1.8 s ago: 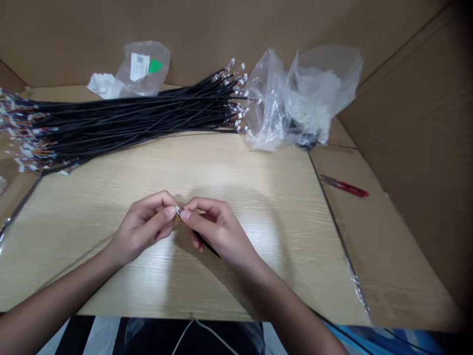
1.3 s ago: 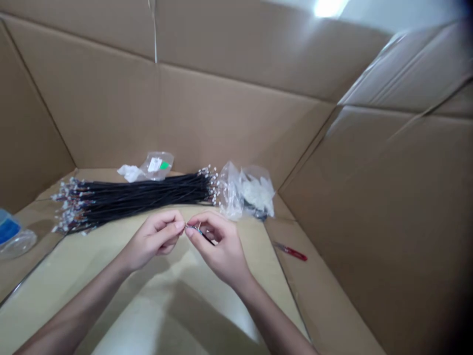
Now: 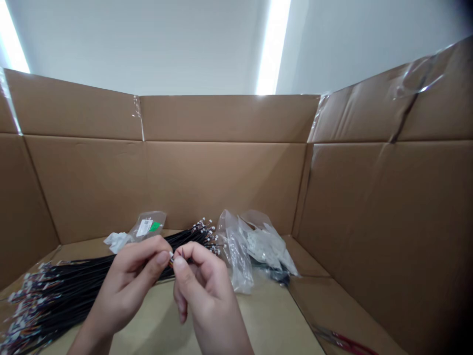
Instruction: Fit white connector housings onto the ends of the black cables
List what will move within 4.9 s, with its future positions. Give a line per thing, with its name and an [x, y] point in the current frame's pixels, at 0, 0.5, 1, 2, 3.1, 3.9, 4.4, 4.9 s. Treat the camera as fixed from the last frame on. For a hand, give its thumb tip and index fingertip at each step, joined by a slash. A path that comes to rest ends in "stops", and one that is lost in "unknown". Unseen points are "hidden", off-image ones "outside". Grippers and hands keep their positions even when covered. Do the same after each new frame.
black cable with colored wire ends: [177, 262] [181, 257] [197, 317] [182, 257] [175, 249] [202, 344] [207, 348] [204, 337]
small white connector housing: [171, 255] [173, 255] [171, 247] hidden [172, 242] [174, 251] [175, 249] [170, 246]
left hand: [169, 251]/[165, 274] [171, 255]/[164, 275] [164, 247]/[167, 262] unknown
right hand: [169, 248]/[168, 266] [173, 251]/[170, 267] [173, 245]/[172, 259] [176, 253]/[172, 270] [177, 248]/[173, 254] [175, 249]/[173, 260] stops

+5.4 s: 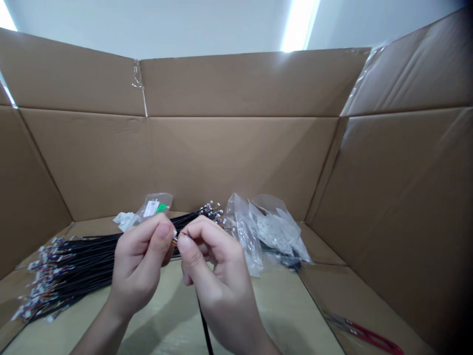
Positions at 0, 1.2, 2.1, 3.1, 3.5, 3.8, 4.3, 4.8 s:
black cable with colored wire ends: [204, 323] [198, 299] [199, 305] [200, 301] [196, 303] [207, 343] [211, 350] [197, 308]
left hand: [167, 224]/[164, 256] [171, 228]/[162, 256] [177, 234]/[170, 258] [175, 223]/[175, 248] [176, 228]/[179, 249] [176, 227]/[181, 247] [175, 235]/[170, 261] [169, 226]/[174, 247]
right hand: [178, 232]/[179, 258] [174, 236]/[183, 255] [174, 236]/[179, 257] [178, 231]/[178, 238] [176, 230]/[172, 243] [182, 230]/[175, 243] [179, 234]/[177, 251] [173, 238]/[170, 235]

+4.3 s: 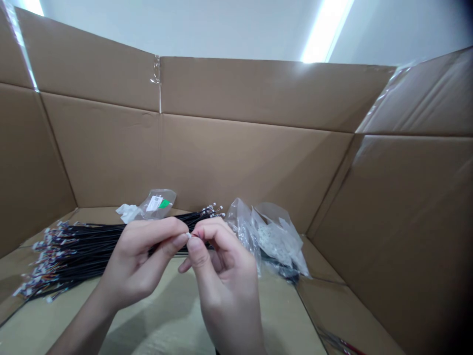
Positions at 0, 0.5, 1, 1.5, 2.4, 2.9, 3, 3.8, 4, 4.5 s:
black cable with colored wire ends: [217, 351] [205, 308] [217, 345] [215, 341] [203, 300] [208, 306] [209, 304] [195, 303] [186, 296] [189, 304]
small white connector housing: [189, 235] [182, 224] [187, 231] [188, 238] [192, 229] [194, 234] [195, 230] [179, 223] [174, 221] hidden
left hand: [184, 234]/[177, 258] [181, 224]/[183, 245] [186, 231]/[180, 250] [188, 237]/[183, 262] [189, 227]/[192, 249] [195, 231]/[187, 262] [193, 228]/[188, 257] [191, 227]/[174, 254] [177, 212]/[168, 238] [191, 230]/[176, 257]
right hand: [190, 233]/[187, 249] [186, 236]/[182, 233] [192, 237]/[185, 252] [190, 236]/[185, 253] [196, 226]/[187, 245] [196, 227]/[194, 249] [196, 226]/[194, 249] [186, 240]/[185, 251] [192, 239]/[185, 248] [184, 245]/[191, 254]

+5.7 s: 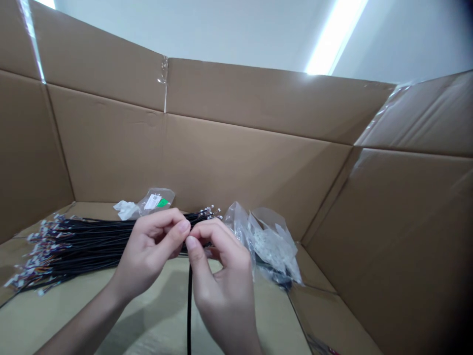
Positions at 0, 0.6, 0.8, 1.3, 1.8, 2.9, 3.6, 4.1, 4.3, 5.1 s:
black cable with colored wire ends: [189, 301] [190, 297] [191, 303] [188, 303] [186, 300] [191, 299] [191, 301] [186, 311] [187, 314] [185, 316]
small white connector housing: hidden [184, 229] [183, 234] [185, 235] [184, 231] [184, 232] [185, 235] [189, 237] stops
left hand: [191, 221]/[181, 245] [187, 214]/[179, 239] [189, 220]/[178, 244] [187, 223]/[175, 248] [186, 218]/[175, 244] [189, 218]/[177, 241] [190, 221]/[174, 248] [192, 225]/[173, 252] stops
right hand: [191, 235]/[184, 249] [192, 233]/[185, 244] [190, 240]/[184, 246] [189, 241]/[184, 254] [187, 240]/[185, 242] [183, 242]/[186, 245] [181, 242]/[185, 252] [197, 244]/[187, 251] [197, 244]/[187, 251] [196, 248]/[185, 262]

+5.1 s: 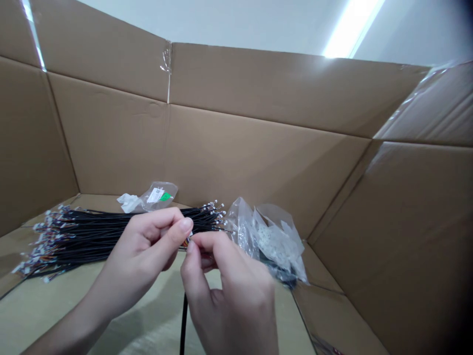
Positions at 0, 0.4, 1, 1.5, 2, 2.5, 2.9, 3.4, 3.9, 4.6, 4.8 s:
black cable with colored wire ends: [184, 316] [182, 303] [192, 335] [191, 338] [188, 340] [195, 331] [195, 331] [192, 336] [191, 333] [183, 298] [179, 295]
small white connector housing: [190, 235] [186, 229] [182, 226] [184, 228] [185, 233] [186, 225] [187, 226] [185, 229] [184, 225] [185, 224] [180, 220]
left hand: [194, 219]/[172, 249] [188, 214]/[170, 247] [182, 212]/[161, 245] [182, 214]/[165, 250] [182, 221]/[170, 253] [180, 219]/[173, 247] [186, 222]/[166, 248] [184, 227]/[159, 254] [183, 223]/[160, 252] [185, 216]/[170, 244] [182, 210]/[169, 239]
right hand: [197, 243]/[185, 257] [193, 238]/[182, 245] [193, 237]/[179, 244] [191, 235]/[178, 249] [191, 241]/[178, 254] [194, 235]/[183, 245] [197, 235]/[187, 248] [191, 237]/[180, 252] [190, 234]/[179, 243] [184, 231]/[175, 236] [178, 230]/[177, 227]

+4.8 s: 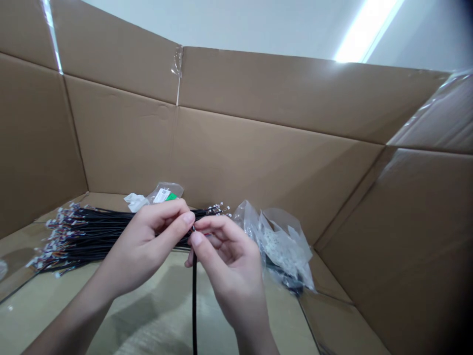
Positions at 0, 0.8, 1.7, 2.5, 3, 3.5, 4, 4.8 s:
black cable with colored wire ends: [194, 298] [205, 291] [210, 296] [200, 301] [197, 302] stops
small white connector housing: [194, 223] [191, 216] [195, 219] [196, 222] [199, 226] [199, 229] [201, 225] [201, 229]
left hand: [196, 213]/[182, 242] [193, 206]/[180, 230] [200, 210]/[185, 234] [200, 213]/[183, 236] [204, 217]/[185, 242] [202, 218]/[182, 243] stops
right hand: [192, 233]/[191, 230] [202, 225]/[201, 227] [208, 222]/[204, 233] [207, 225]/[209, 256] [207, 235]/[202, 254] [206, 231]/[200, 249] [214, 233]/[209, 247] [215, 234]/[206, 248]

